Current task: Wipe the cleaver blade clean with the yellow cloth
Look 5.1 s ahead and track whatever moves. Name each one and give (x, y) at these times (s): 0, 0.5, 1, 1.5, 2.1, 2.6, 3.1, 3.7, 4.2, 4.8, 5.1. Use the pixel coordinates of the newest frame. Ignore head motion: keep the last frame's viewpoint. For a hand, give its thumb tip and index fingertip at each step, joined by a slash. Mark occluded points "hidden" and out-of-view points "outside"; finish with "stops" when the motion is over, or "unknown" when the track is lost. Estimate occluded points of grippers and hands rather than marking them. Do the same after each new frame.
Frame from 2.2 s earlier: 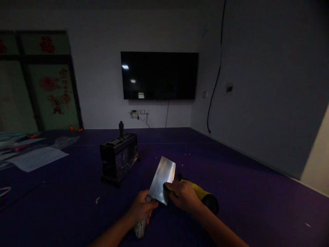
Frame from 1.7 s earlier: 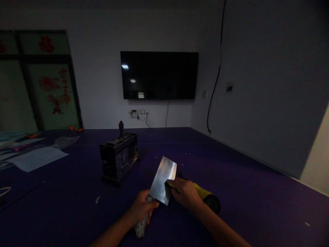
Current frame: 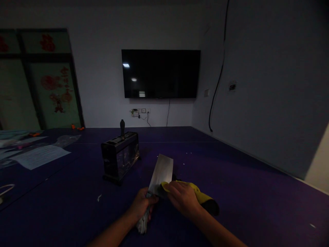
steel cleaver with pale handle: (157, 184) (156, 183) (157, 186) (159, 187) (160, 189) (163, 192) (162, 192) (160, 191) (161, 185) stops
yellow cloth with dark backing: (198, 193) (194, 193) (196, 193) (198, 192) (199, 193) (207, 195) (208, 195) (197, 191) (191, 192) stops
left hand: (160, 198)/(157, 197) (156, 196)/(155, 193) (160, 200)/(157, 198) (161, 203)/(158, 201) (162, 206)/(159, 201) (163, 209)/(158, 206) stops
right hand: (169, 193)/(163, 190) (165, 195)/(156, 192) (167, 191)/(160, 187) (172, 189)/(162, 184) (173, 188)/(163, 184) (183, 177)/(174, 169) (185, 176)/(177, 167) (172, 187)/(162, 182) (162, 199)/(154, 196) (164, 197)/(155, 193) (161, 200)/(153, 197)

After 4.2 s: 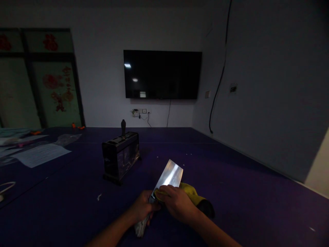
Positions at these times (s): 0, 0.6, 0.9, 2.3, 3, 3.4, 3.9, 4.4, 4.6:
steel cleaver with pale handle: (162, 185) (163, 183) (163, 184) (163, 195) (163, 195) (165, 195) stops
yellow cloth with dark backing: (191, 193) (191, 194) (190, 194) (201, 196) (199, 194) (206, 196) (201, 195) (207, 196) (207, 196)
left hand: (163, 209)/(160, 205) (162, 208)/(160, 205) (163, 208)/(160, 205) (163, 214)/(159, 209) (163, 213)/(159, 209) (164, 214)/(159, 209) (164, 214)/(158, 209) (164, 217)/(159, 211) (165, 217)/(159, 211)
right hand: (163, 200)/(155, 197) (164, 198)/(155, 193) (161, 201)/(153, 197) (176, 183)/(166, 177) (173, 187)/(163, 181) (183, 179)/(174, 170) (177, 184)/(166, 177) (185, 177)/(176, 168) (183, 179)/(174, 170)

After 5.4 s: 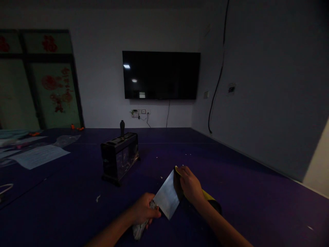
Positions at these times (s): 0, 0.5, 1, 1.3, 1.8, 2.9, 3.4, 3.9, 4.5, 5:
steel cleaver with pale handle: (164, 197) (164, 196) (165, 197) (165, 197) (164, 196) (164, 196) (164, 196) (164, 196) (161, 191) (159, 187)
left hand: (163, 217)/(158, 211) (163, 217)/(158, 212) (163, 218)/(158, 212) (163, 217)/(158, 212) (164, 216)/(158, 211) (162, 217)/(157, 211) (161, 216)/(158, 212) (163, 216)/(157, 212) (161, 208)/(157, 207) (160, 203)/(157, 203)
right hand: (183, 177)/(174, 168) (180, 181)/(171, 175) (184, 176)/(176, 169) (184, 178)/(175, 173) (182, 179)/(173, 175) (186, 177)/(178, 170) (178, 182)/(168, 175) (182, 175)/(174, 167) (180, 179)/(172, 172) (177, 180)/(169, 174)

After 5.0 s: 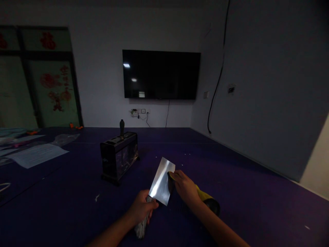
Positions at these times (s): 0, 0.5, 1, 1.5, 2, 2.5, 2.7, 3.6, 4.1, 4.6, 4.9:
steel cleaver with pale handle: (159, 187) (158, 186) (159, 191) (159, 191) (158, 187) (154, 182) stops
yellow cloth with dark backing: (202, 195) (202, 195) (205, 197) (205, 196) (202, 194) (195, 193) (191, 192) (189, 193) (190, 193) (194, 195) (190, 193)
left hand: (160, 204)/(156, 203) (160, 203)/(156, 202) (160, 209)/(155, 205) (159, 209)/(155, 206) (159, 204)/(155, 203) (155, 196)/(153, 196) (153, 191)/(151, 193) (155, 195)/(154, 195) stops
right hand: (176, 181)/(169, 174) (176, 182)/(168, 175) (182, 179)/(175, 172) (182, 180)/(173, 173) (176, 183)/(168, 179) (171, 191)/(160, 185) (168, 195)/(157, 191) (163, 198)/(155, 196) (165, 197)/(155, 195) (170, 191)/(159, 185) (167, 195)/(157, 191)

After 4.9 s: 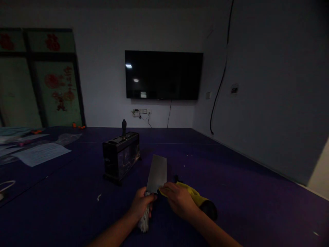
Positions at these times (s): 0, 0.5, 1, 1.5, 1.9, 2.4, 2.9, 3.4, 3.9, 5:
left hand: (157, 196)/(155, 195) (158, 199)/(156, 198) (159, 198)/(157, 196) (158, 198)/(157, 197) (157, 199)/(156, 198) (160, 201)/(157, 199) (160, 201)/(158, 199) (160, 203)/(158, 201) (160, 203)/(158, 200) (163, 205)/(160, 202)
right hand: (169, 195)/(159, 192) (173, 189)/(163, 183) (170, 201)/(156, 191) (170, 200)/(156, 189) (175, 193)/(164, 179) (173, 194)/(161, 183) (168, 198)/(156, 188) (173, 192)/(162, 181) (161, 201)/(151, 191) (165, 196)/(155, 186)

